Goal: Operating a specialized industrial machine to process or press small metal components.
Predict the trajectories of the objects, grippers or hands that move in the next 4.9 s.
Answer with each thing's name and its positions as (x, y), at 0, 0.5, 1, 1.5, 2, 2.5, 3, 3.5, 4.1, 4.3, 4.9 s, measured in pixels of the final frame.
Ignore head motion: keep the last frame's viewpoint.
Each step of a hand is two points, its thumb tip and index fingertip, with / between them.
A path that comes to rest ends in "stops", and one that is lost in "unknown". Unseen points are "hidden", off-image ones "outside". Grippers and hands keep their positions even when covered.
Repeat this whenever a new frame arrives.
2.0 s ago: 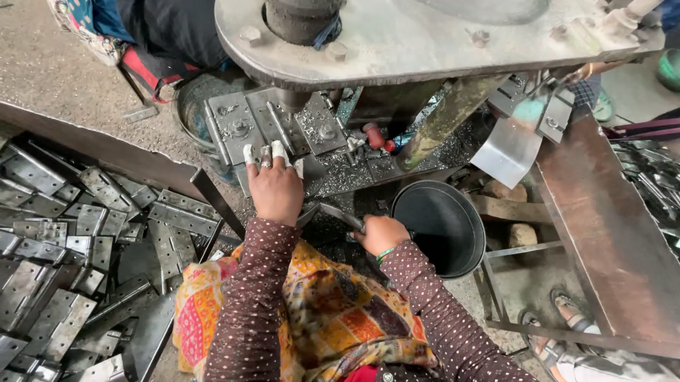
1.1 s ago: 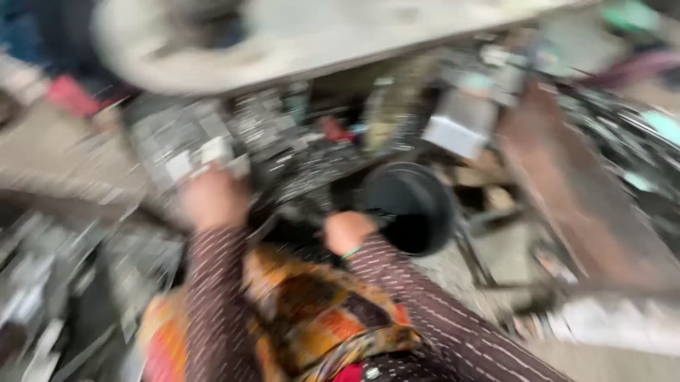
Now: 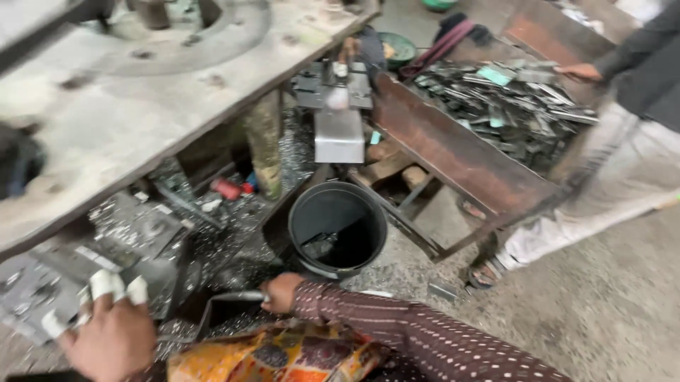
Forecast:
bent metal lever handle: (234, 297) (223, 305) (240, 304) (217, 292) (215, 295) (214, 295) (217, 297) (214, 293) (218, 296) (217, 297) (233, 302)
steel butt hinge: (90, 274) (66, 273) (68, 267) (120, 283) (127, 275) (142, 278) (102, 283) (102, 282) (95, 302) (97, 301) (104, 287)
left hand: (136, 298)/(126, 310) (107, 300)/(109, 308) (105, 300)/(107, 306) (160, 326)/(163, 336) (152, 319)/(148, 330) (157, 319)/(154, 329) (139, 287)/(136, 279) (100, 317)/(88, 316) (91, 340)/(84, 348) (143, 316)/(119, 312) (143, 307)/(131, 309)
right hand: (264, 308)/(267, 295) (251, 313)/(260, 295) (264, 312)/(269, 298) (245, 305)/(255, 288) (247, 302)/(253, 290) (245, 303)/(256, 292) (249, 304)/(257, 290) (254, 296)/(258, 289) (246, 306)/(255, 289) (247, 306)/(256, 289) (259, 308)/(265, 296)

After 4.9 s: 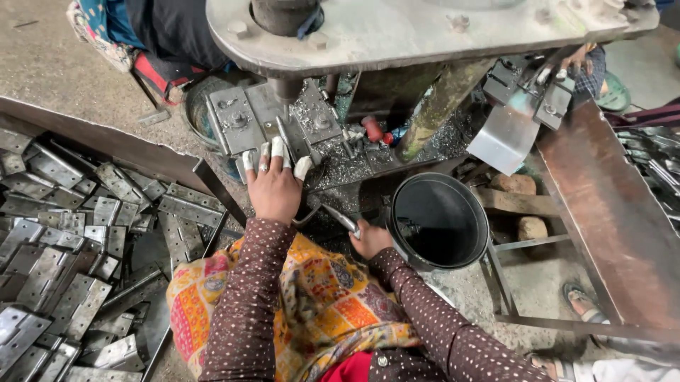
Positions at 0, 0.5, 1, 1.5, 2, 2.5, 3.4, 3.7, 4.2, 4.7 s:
bent metal lever handle: (336, 214) (334, 209) (334, 202) (333, 202) (336, 206) (334, 212) (332, 205) (330, 207) (320, 198) (323, 197)
steel butt hinge: (285, 139) (274, 131) (277, 125) (276, 124) (278, 122) (269, 116) (257, 100) stops
left hand: (296, 171)/(286, 167) (289, 161)/(284, 168) (293, 170)/(289, 177) (293, 171)/(289, 177) (294, 170)/(290, 176) (287, 158)/(284, 164) (276, 149)/(271, 155) (252, 177)/(243, 166) (121, 240)/(123, 241) (93, 252)/(92, 250)
right hand: (352, 232)/(360, 227) (354, 230)/(366, 225) (351, 223)/(366, 218) (350, 225)/(364, 220) (352, 228)/(362, 220) (351, 238)/(364, 230) (349, 229)/(357, 220) (347, 231)/(360, 222) (345, 218)/(361, 205) (346, 219)/(363, 206)

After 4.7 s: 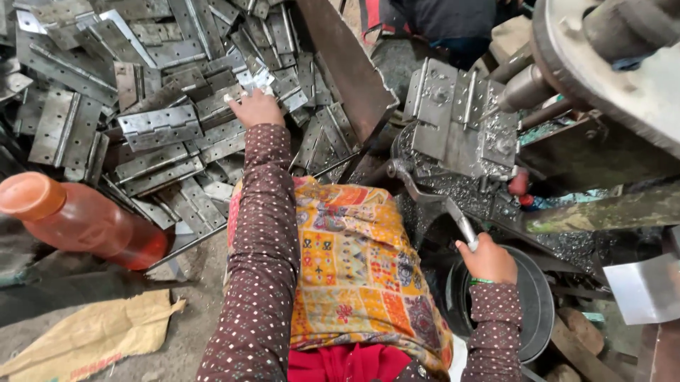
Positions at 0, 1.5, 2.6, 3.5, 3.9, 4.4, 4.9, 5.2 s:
bent metal lever handle: (454, 210) (462, 215) (461, 218) (459, 215) (456, 216) (451, 218) (444, 222) (445, 217)
steel butt hinge: hidden hidden (420, 117) (470, 140) (476, 138) (480, 139) (486, 136) (488, 138)
left hand: (269, 105)/(268, 103) (491, 190)/(488, 197) (391, 111)/(383, 81) (456, 180)/(444, 180) (457, 174)/(450, 172) stops
right hand: (458, 244)/(480, 246) (467, 242)/(470, 243) (462, 245)/(478, 246) (459, 244)/(475, 246) (458, 247)/(473, 247) (450, 249)/(462, 249) (441, 252)/(450, 251) (444, 251)/(453, 251)

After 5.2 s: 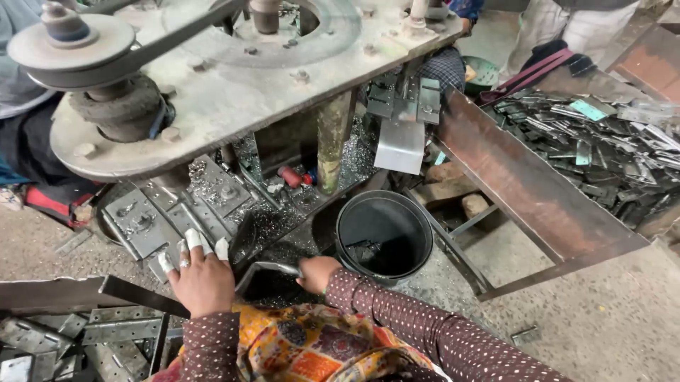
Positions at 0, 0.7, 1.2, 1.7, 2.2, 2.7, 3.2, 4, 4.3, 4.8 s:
steel butt hinge: (199, 221) (187, 219) (193, 216) (188, 211) (189, 215) stops
left hand: (218, 258)/(213, 263) (207, 245)/(206, 259) (207, 248)/(209, 262) (205, 249)/(207, 259) (208, 253)/(209, 265) stops

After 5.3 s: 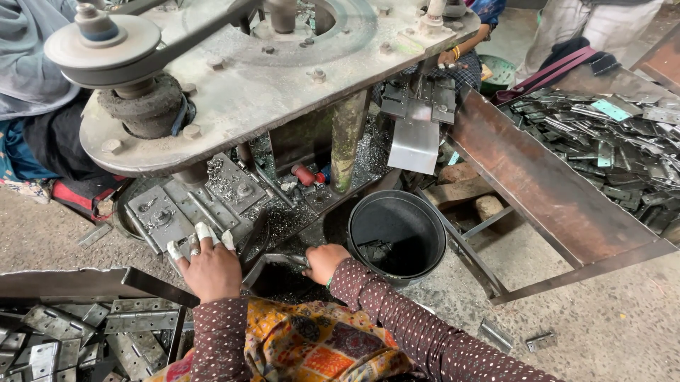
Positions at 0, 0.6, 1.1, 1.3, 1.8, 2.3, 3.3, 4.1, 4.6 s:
bent metal lever handle: (279, 259) (280, 259) (280, 258) (280, 259) (280, 258) (280, 258) (278, 262) (291, 268) (289, 271)
steel butt hinge: (205, 212) (206, 212) (205, 212) (205, 212) (205, 213) (205, 212) (199, 218) (193, 213) (189, 203)
left hand: (224, 247)/(222, 260) (224, 248)/(223, 260) (223, 248)/(222, 259) (225, 248)/(222, 259) (224, 247)/(223, 260) (224, 247)/(222, 260) (224, 255)/(222, 260) (218, 251)/(219, 257) (211, 239)/(211, 244)
right hand: (306, 274)/(316, 263) (306, 275)/(317, 264) (305, 275)/(317, 264) (305, 275)/(316, 264) (305, 275)/(317, 264) (306, 274)/(317, 263) (301, 281)/(313, 269) (312, 288)/(321, 280) (308, 289)/(319, 277)

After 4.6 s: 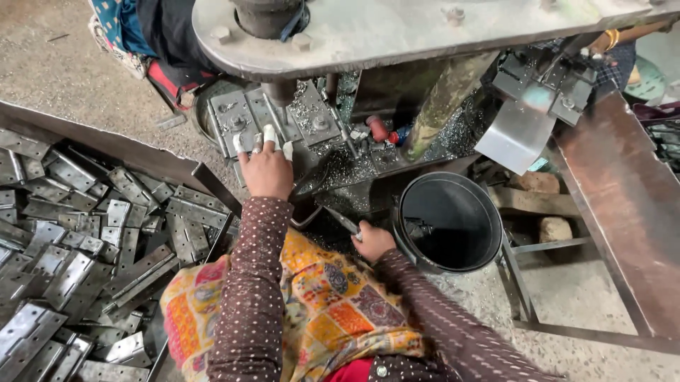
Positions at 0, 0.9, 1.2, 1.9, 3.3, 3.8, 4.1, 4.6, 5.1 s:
bent metal lever handle: (338, 216) (332, 212) (336, 201) (336, 201) (337, 213) (334, 204) stops
steel butt hinge: (273, 117) (261, 119) (303, 152) (276, 137) (292, 145) (288, 136) (289, 135) (280, 125) (284, 140)
left hand: (282, 159)/(279, 163) (267, 146)/(262, 148) (303, 197)/(295, 200) (276, 164)/(271, 167) (308, 175)/(294, 182) (298, 167)/(287, 172) (302, 168)/(289, 173) (299, 166)/(290, 170) (300, 173)/(296, 176)
right hand: (350, 239)/(364, 233) (350, 231)/(360, 223) (352, 225)/(362, 219) (353, 229)/(361, 223) (351, 233)/(361, 230) (355, 228)/(366, 227) (353, 228)/(365, 225) (354, 228)/(364, 221) (353, 225)/(368, 218)

